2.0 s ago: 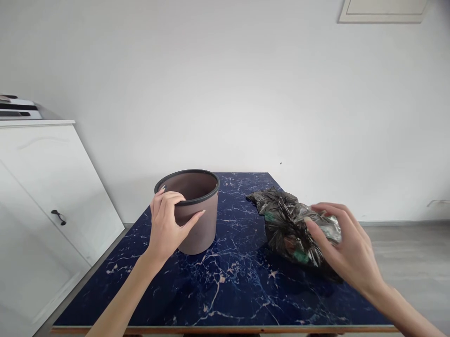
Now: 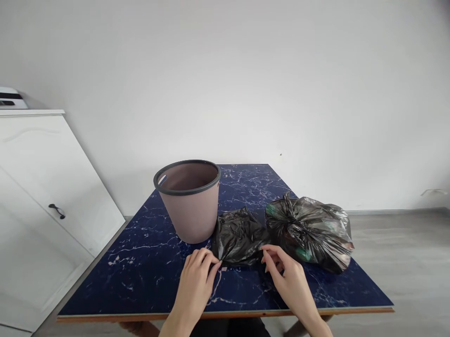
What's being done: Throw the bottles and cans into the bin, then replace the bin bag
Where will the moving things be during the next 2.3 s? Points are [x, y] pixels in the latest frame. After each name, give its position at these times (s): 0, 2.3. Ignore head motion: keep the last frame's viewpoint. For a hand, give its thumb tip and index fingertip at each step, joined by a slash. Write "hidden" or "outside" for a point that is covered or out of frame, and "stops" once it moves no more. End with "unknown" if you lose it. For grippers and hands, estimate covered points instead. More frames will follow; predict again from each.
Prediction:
empty black bin liner: [238, 238] [224, 267]
left hand: [215, 261]/[216, 269] [245, 280]/[240, 283]
right hand: [265, 253]/[261, 250] [281, 284]/[280, 269]

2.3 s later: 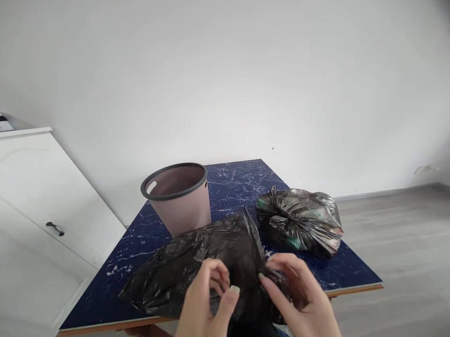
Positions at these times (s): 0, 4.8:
mauve plastic waste bin with dark rim: [179, 200] [189, 217]
left hand: [231, 277]/[229, 280] [199, 227]/[202, 200]

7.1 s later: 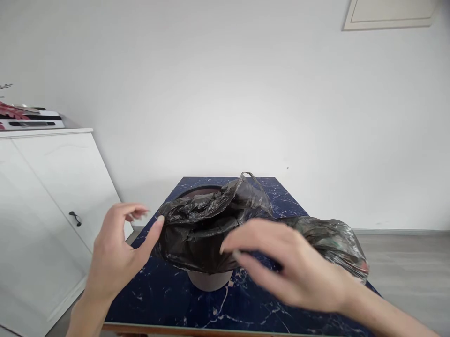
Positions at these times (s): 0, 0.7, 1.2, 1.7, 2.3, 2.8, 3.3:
mauve plastic waste bin with dark rim: [209, 257] [209, 257] [209, 257] [221, 226] [268, 191] stops
empty black bin liner: [213, 225] [209, 222] [209, 227] [222, 204] [272, 177] stops
left hand: [161, 222]/[154, 215] [179, 194]/[171, 201] [165, 230]/[165, 194] [205, 264]/[195, 221] unknown
right hand: [238, 262]/[218, 255] [229, 187]/[231, 192] [235, 209]/[232, 188] [221, 221]/[232, 211] [265, 191]/[288, 170] [269, 215]/[275, 195] [239, 272]/[238, 253]

